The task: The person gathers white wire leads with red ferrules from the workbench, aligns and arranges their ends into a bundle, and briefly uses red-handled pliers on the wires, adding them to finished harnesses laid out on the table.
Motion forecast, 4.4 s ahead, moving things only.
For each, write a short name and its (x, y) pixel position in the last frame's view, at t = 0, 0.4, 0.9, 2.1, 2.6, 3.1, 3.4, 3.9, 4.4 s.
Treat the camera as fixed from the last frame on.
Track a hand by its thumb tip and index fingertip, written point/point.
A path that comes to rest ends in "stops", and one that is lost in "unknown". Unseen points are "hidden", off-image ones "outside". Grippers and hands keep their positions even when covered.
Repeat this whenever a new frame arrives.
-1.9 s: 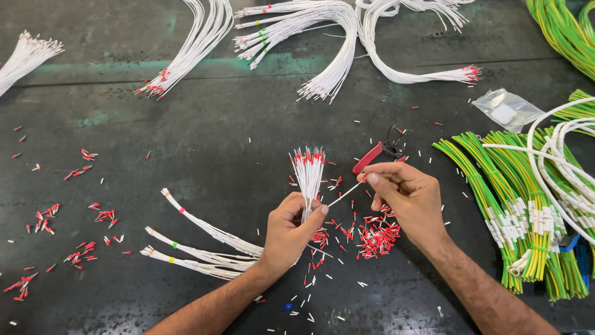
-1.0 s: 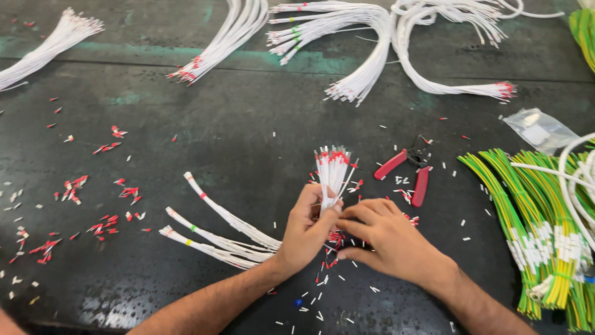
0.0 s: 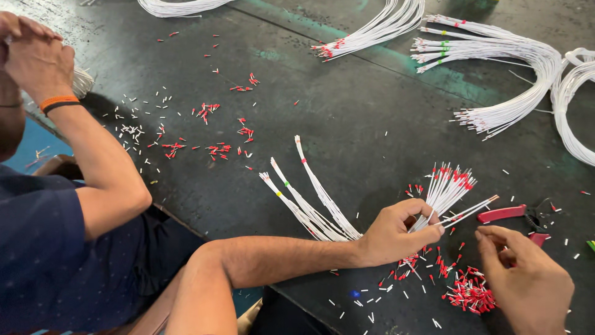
white wire bundle with three tails and red ferrules: (346, 236) (346, 239) (363, 241) (359, 240) (353, 241) stops
left hand: (439, 232)/(434, 228) (439, 238)/(435, 229) (449, 244)/(449, 240) (442, 227)/(442, 225) (444, 222)/(449, 236) (444, 236)/(441, 236) (445, 236)/(439, 237) stops
right hand: (482, 238)/(489, 230) (504, 230)/(511, 218) (546, 238)/(537, 224) (456, 270)/(472, 243) (454, 287)/(442, 269) (451, 276)/(448, 261) (462, 283)/(456, 272) (503, 249)/(503, 231) (521, 239)/(525, 225)

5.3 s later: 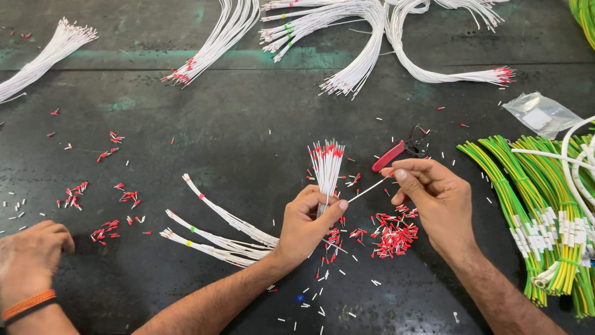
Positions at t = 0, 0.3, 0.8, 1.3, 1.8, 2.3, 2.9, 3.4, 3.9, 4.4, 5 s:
white wire bundle with three tails and red ferrules: (268, 251) (267, 250) (264, 249) (258, 249) (261, 249) (265, 251) (267, 249) (265, 250) (257, 255) (251, 258) hidden
left hand: (342, 205)/(341, 207) (340, 205)/(339, 207) (334, 200)/(336, 194) (330, 202)/(332, 201) (336, 205)/(346, 198) (350, 225)/(357, 214) (351, 224)/(358, 214) (349, 222)/(357, 213) (338, 212)/(332, 205) (333, 200)/(332, 187) (79, 82)/(89, 40)
right hand: (400, 175)/(395, 166) (394, 176)/(389, 168) (368, 188)/(364, 159) (378, 206)/(364, 188) (369, 185)/(362, 175) (394, 177)/(388, 168) (393, 183)/(387, 171) (386, 188)/(379, 177) (371, 182)/(374, 164) (352, 202)/(354, 173) (356, 208)/(354, 185)

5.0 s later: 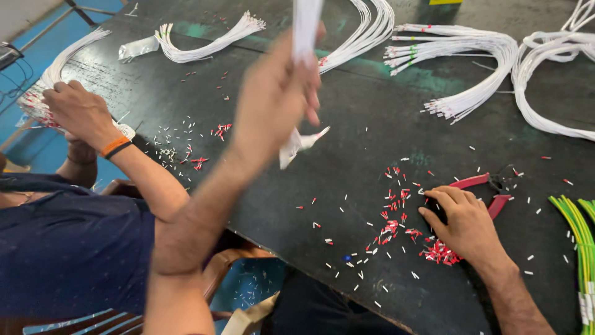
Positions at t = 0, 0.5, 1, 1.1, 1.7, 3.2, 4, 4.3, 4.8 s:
white wire bundle with three tails and red ferrules: (296, 116) (273, 62) (253, 14) (251, 27) (236, 93) stops
large white wire bundle with colored bands: (506, 50) (506, 50) (506, 50) (506, 50) (506, 50) (508, 62) (439, 128) (444, 126) (407, 128)
red-handled pliers: (489, 188) (489, 188) (489, 188) (489, 188) (489, 188) (489, 188) (477, 185) (511, 184) (514, 183)
right hand: (423, 213)/(428, 194) (424, 214)/(429, 194) (422, 210)/(428, 191) (423, 210)/(428, 192) (421, 211)/(427, 194) (428, 201)/(435, 188) (488, 202)/(485, 186) (509, 196)/(509, 188) (500, 198)/(500, 193)

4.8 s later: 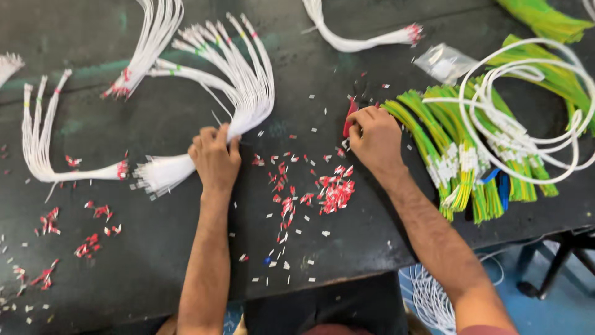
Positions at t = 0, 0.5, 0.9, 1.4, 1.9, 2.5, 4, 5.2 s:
large white wire bundle with colored bands: (253, 107) (239, 114) stops
pile of red ferrules: (335, 192) (293, 198) (303, 199) (298, 206) (293, 198) (297, 189) stops
left hand: (239, 137)/(226, 123) (277, 154)/(265, 139) (274, 169)/(245, 144) (261, 260)/(215, 224) (317, 240)/(270, 174) (256, 213)/(224, 196) (286, 155)/(280, 147) (240, 141)/(221, 129)
right hand: (354, 127)/(351, 123) (289, 200)/(302, 158) (274, 159)/(283, 122) (328, 248)/(341, 185) (287, 212)/(287, 165) (274, 255)/(254, 223) (371, 182)/(385, 157) (504, 177)/(508, 178)

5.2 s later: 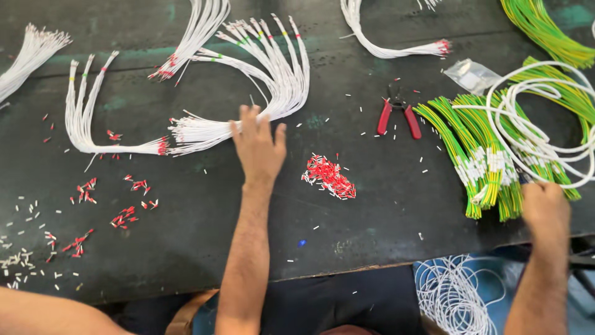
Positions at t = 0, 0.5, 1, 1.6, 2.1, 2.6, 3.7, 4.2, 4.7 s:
large white wire bundle with colored bands: (284, 102) (283, 106) (289, 107) (287, 104) (286, 104) (284, 106) (274, 100) (269, 100) (267, 101)
thin white wire bundle with red band: hidden hidden hidden hidden hidden hidden (298, 99) (302, 114) (299, 117)
blue-handled cutters: (527, 181) (464, 177) (393, 173) (291, 131) (286, 133) (282, 136) (375, 127) stops
left hand: (284, 126)/(268, 113) (269, 126)/(250, 119) (276, 130)/(257, 128) (274, 129)/(255, 128) (272, 131)/(254, 129) (271, 131)/(257, 126) (251, 115)/(241, 108) (243, 111)/(231, 109) (241, 113)/(230, 110)
right hand: (527, 181)/(529, 182) (548, 222)/(563, 209) (390, 178)/(394, 169) (298, 138)/(295, 123) (294, 143)/(293, 125) (286, 144)/(293, 133) (290, 115)/(289, 103) (299, 128)/(302, 114) (290, 131)/(292, 110)

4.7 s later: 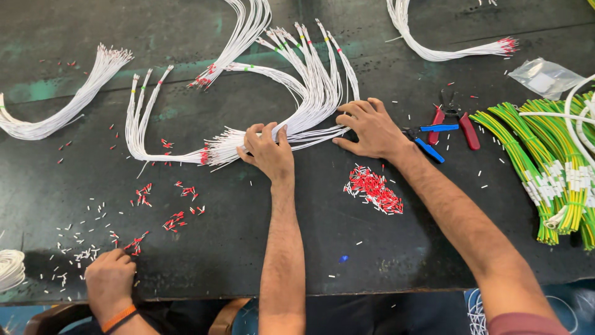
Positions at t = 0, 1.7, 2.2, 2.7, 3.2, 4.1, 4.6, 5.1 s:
thin white wire bundle with red band: (344, 128) (362, 97) (262, 147) (291, 239) (290, 255) (279, 240) (278, 228) (276, 231)
left hand: (285, 124)/(274, 122) (229, 158)/(240, 130) (271, 148)/(299, 157) (331, 197)/(324, 206) (360, 235)/(357, 246) (363, 171)/(367, 181) (362, 157)/(365, 169) (364, 164)/(367, 177)
right hand: (335, 143)/(338, 121) (364, 112)/(368, 117) (290, 180)/(292, 169) (329, 234)/(315, 213) (399, 163)/(351, 175) (391, 160)/(374, 151) (396, 156)/(389, 141) (395, 154)/(389, 144)

